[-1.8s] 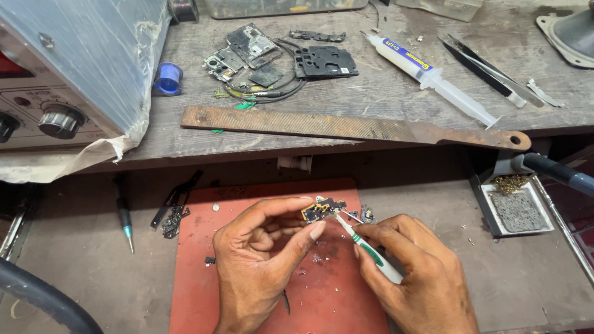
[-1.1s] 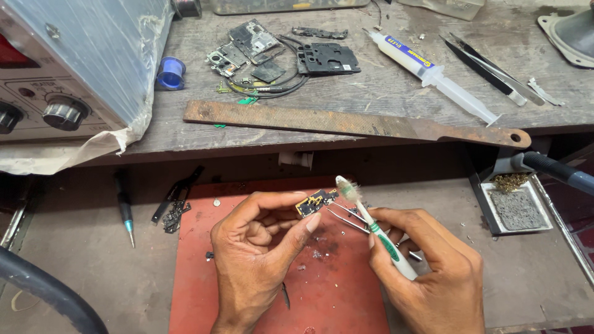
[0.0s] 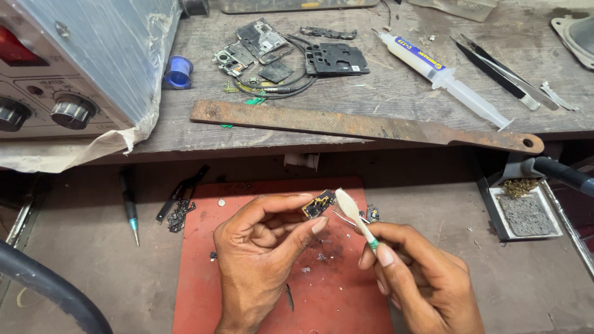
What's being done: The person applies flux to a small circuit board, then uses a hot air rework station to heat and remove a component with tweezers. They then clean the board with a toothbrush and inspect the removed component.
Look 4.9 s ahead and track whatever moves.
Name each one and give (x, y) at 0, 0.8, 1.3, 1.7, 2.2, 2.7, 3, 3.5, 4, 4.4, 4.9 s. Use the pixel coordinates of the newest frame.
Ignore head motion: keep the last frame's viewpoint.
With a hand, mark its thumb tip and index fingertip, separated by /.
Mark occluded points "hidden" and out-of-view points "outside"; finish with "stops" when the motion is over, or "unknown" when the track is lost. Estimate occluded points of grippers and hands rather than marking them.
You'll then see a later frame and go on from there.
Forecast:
small black and gold circuit board: (319, 204) (320, 197) (316, 194) stops
white and green toothbrush: (371, 240) (359, 243) (360, 241) (362, 240) (358, 240) (358, 246) (357, 244) (363, 237) (368, 238) (356, 241) (357, 245)
left hand: (316, 224)/(307, 197) (308, 218)/(306, 195) (304, 216)/(298, 195) (305, 217)/(297, 195) (304, 218)/(297, 197) (303, 216)/(295, 195) (303, 217)/(297, 196) (303, 216)/(295, 195) stops
right hand: (382, 252)/(369, 231) (369, 255)/(356, 233) (373, 254)/(360, 231) (375, 251)/(362, 229) (372, 251)/(359, 228) (370, 256)/(357, 232) (368, 253)/(358, 230) (373, 247)/(361, 222) (381, 246)/(368, 225) (368, 249)/(354, 225) (371, 254)/(354, 233)

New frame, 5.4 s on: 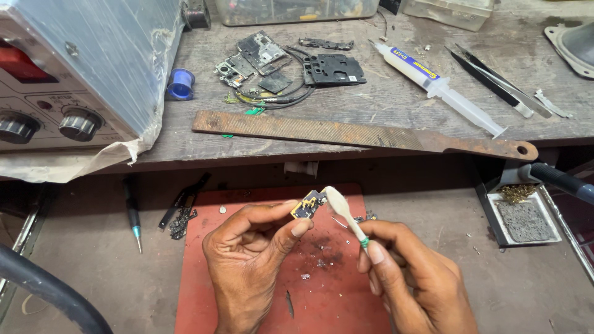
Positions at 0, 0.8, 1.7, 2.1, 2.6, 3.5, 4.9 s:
white and green toothbrush: (363, 238) (341, 238) (343, 241) (354, 244) (355, 244) (346, 249) (352, 254)
silver fine-tip tweezers: (345, 225) (348, 218) (349, 218) (355, 223) (356, 224) (358, 227) (360, 229)
right hand: (374, 250)/(359, 229) (351, 252)/(341, 230) (354, 252)/(342, 233) (365, 256)/(355, 237) (364, 257)/(354, 248) (357, 255)/(349, 239) (361, 263)/(353, 243)

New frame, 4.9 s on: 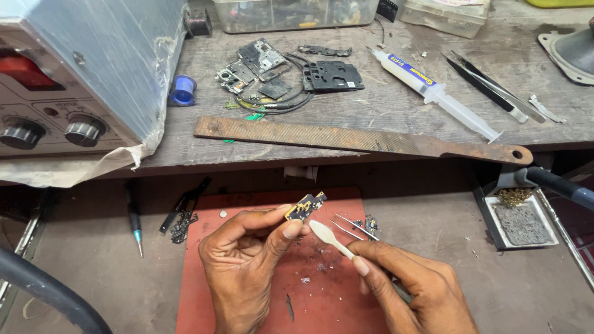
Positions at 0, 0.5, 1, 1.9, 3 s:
white and green toothbrush: (352, 256) (374, 249) (357, 251) (360, 244) (365, 246)
silver fine-tip tweezers: (359, 231) (361, 229) (353, 224) (356, 224) (352, 218)
right hand: (360, 265)/(353, 246) (370, 257)/(372, 237) (348, 256)/(355, 236) (360, 252)/(354, 237) (352, 252)/(354, 228)

